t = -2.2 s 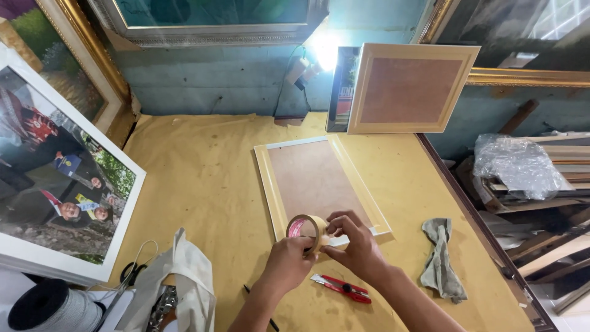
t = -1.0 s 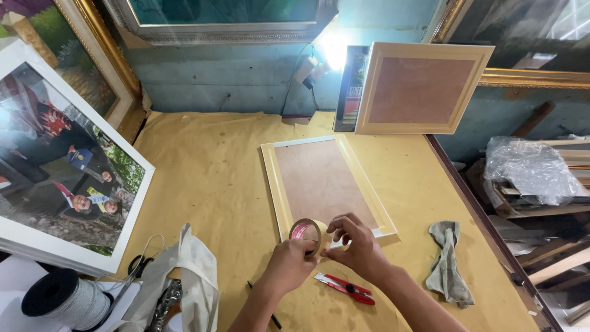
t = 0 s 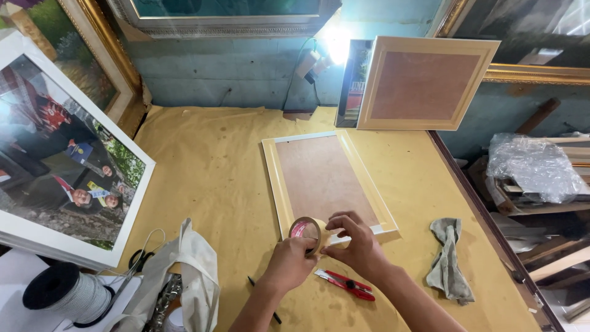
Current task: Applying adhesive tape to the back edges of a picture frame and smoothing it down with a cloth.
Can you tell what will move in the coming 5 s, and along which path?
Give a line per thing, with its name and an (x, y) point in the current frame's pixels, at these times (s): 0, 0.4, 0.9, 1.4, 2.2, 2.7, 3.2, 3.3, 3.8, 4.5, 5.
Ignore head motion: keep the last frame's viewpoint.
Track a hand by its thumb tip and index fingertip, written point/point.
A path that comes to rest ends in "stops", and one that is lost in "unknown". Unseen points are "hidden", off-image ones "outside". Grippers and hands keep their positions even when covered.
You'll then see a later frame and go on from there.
roll of tan adhesive tape: (308, 235) (309, 235) (308, 235) (312, 241) (310, 244) (285, 256) (272, 251) (276, 250) (282, 248) stops
left hand: (313, 256)/(312, 259) (317, 256)/(313, 259) (316, 256)/(316, 257) (312, 263)/(320, 263) (314, 265)/(307, 266) (298, 243)/(285, 250) (299, 243)/(276, 238) (302, 243)/(277, 238) (303, 246)/(282, 240) (299, 241)/(287, 239) (297, 243)/(287, 239)
right hand: (323, 252)/(328, 230) (326, 251)/(329, 231) (326, 251)/(329, 231) (325, 258)/(328, 236) (327, 251)/(329, 231) (347, 225)/(356, 210) (380, 223)/(387, 213) (384, 224)/(391, 215) (379, 225)/(385, 215) stops

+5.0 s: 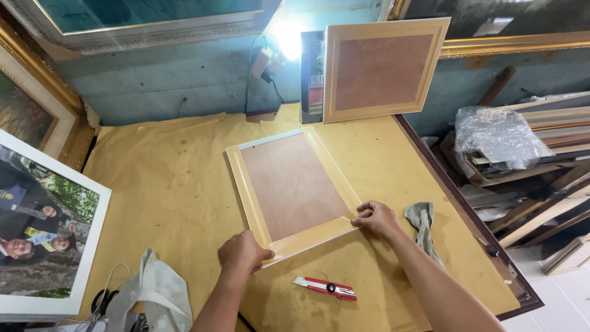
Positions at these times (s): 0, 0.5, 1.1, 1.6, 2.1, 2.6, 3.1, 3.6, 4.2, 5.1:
grey cloth: (422, 228) (422, 228) (422, 228) (422, 228) (414, 269) (347, 235) (273, 262) (360, 227) (354, 222) (296, 249)
right hand: (352, 223)/(357, 213) (357, 226)/(362, 212) (356, 226)/(362, 215) (371, 226)/(371, 219) (412, 238)/(422, 248) (342, 218)/(353, 226) (285, 274)/(274, 254) (367, 235)/(357, 223) (356, 230)/(351, 218) (299, 259)/(296, 242)

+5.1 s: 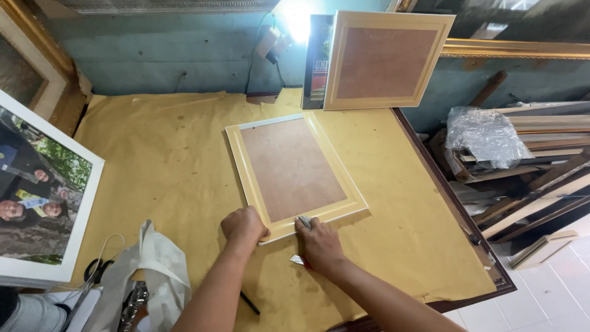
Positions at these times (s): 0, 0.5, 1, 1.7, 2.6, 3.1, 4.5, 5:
grey cloth: (304, 222) (310, 220) (342, 214) (278, 228) (349, 207) (278, 239) (278, 224) (298, 232)
red utility knife: (304, 262) (304, 262) (304, 262) (304, 262) (304, 262) (330, 265) (311, 274) (311, 274)
right hand: (299, 237)/(296, 221) (310, 234)/(304, 221) (351, 217)/(338, 206) (280, 241)/(270, 227) (345, 221)/(339, 204) (281, 253)/(267, 237) (280, 240)/(273, 230) (301, 244)/(290, 233)

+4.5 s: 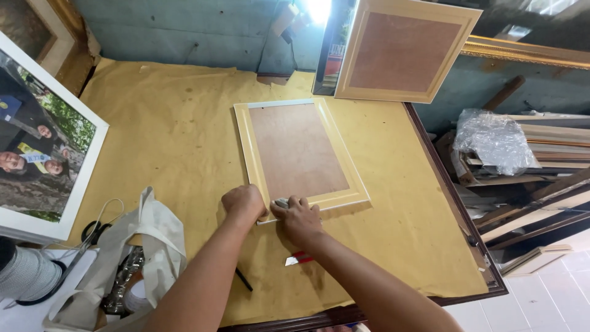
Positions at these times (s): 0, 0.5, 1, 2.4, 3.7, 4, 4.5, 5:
grey cloth: (281, 204) (302, 212) (347, 195) (373, 236) stops
red utility knife: (304, 257) (304, 257) (304, 257) (304, 257) (276, 219) (276, 219) (276, 217) (279, 226)
right hand: (280, 222)/(273, 212) (301, 227)/(291, 216) (346, 210)/(336, 201) (337, 240)/(346, 208) (274, 234)/(281, 212) (272, 234)/(279, 212) (273, 231)/(277, 211) (279, 240)/(282, 223)

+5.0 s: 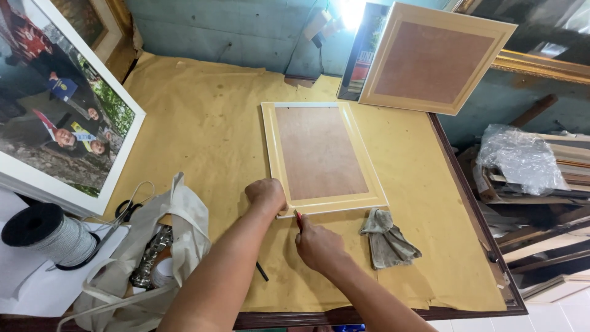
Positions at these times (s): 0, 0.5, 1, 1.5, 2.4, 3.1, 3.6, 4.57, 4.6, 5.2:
roll of tan adhesive tape: hidden hidden (274, 215) (293, 239) (298, 248) stops
white picture frame with brown backing: (321, 154) (321, 154) (321, 154) (321, 154) (323, 153) (320, 157) (307, 159) (301, 75) (301, 71) (331, 124)
red utility knife: (299, 221) (309, 220) (322, 210) (336, 245) (342, 248) stops
left hand: (284, 209)/(273, 195) (283, 211)/(275, 204) (290, 212)/(272, 194) (310, 252)/(314, 234) (309, 213)/(290, 209) (273, 182)/(272, 194) (256, 163)/(247, 175) (317, 50)/(328, 46) (323, 49)/(334, 43) (269, 147)/(250, 150)
right hand: (300, 234)/(304, 218) (309, 236)/(315, 226) (327, 222)/(328, 214) (353, 238)/(344, 230) (394, 190)/(392, 181) (374, 169)/(386, 170) (366, 167)/(359, 187) (361, 127)/(387, 91) (358, 128)/(385, 92) (407, 147)/(388, 168)

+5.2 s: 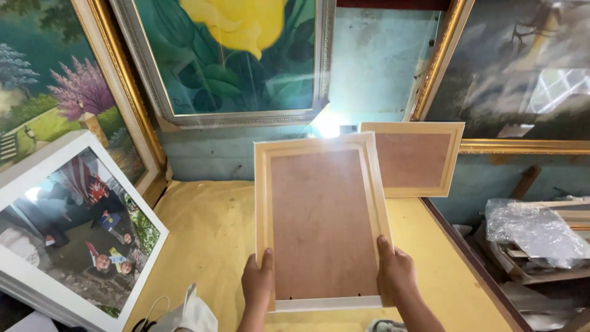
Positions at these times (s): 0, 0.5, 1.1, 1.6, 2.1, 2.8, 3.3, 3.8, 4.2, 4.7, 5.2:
roll of tan adhesive tape: outside outside outside outside (309, 329) (280, 324) (268, 322) (272, 320) stops
white picture frame with brown backing: (323, 222) (330, 266) (327, 257) stops
left hand: (268, 250)/(253, 255) (283, 282)/(278, 294) (288, 286)/(277, 282) outside outside (292, 312)/(283, 313) (292, 306)/(273, 306) (292, 311)/(277, 308) (291, 315)/(278, 301) stops
right hand: (383, 237)/(375, 258) (388, 263)/(389, 274) (381, 258)/(378, 259) (362, 304)/(358, 298) outside/(313, 307) (349, 300)/(354, 284) (380, 298)/(387, 286) (379, 301)/(383, 288) (378, 300)/(381, 289) (377, 300)/(381, 288) (381, 306)/(387, 291)

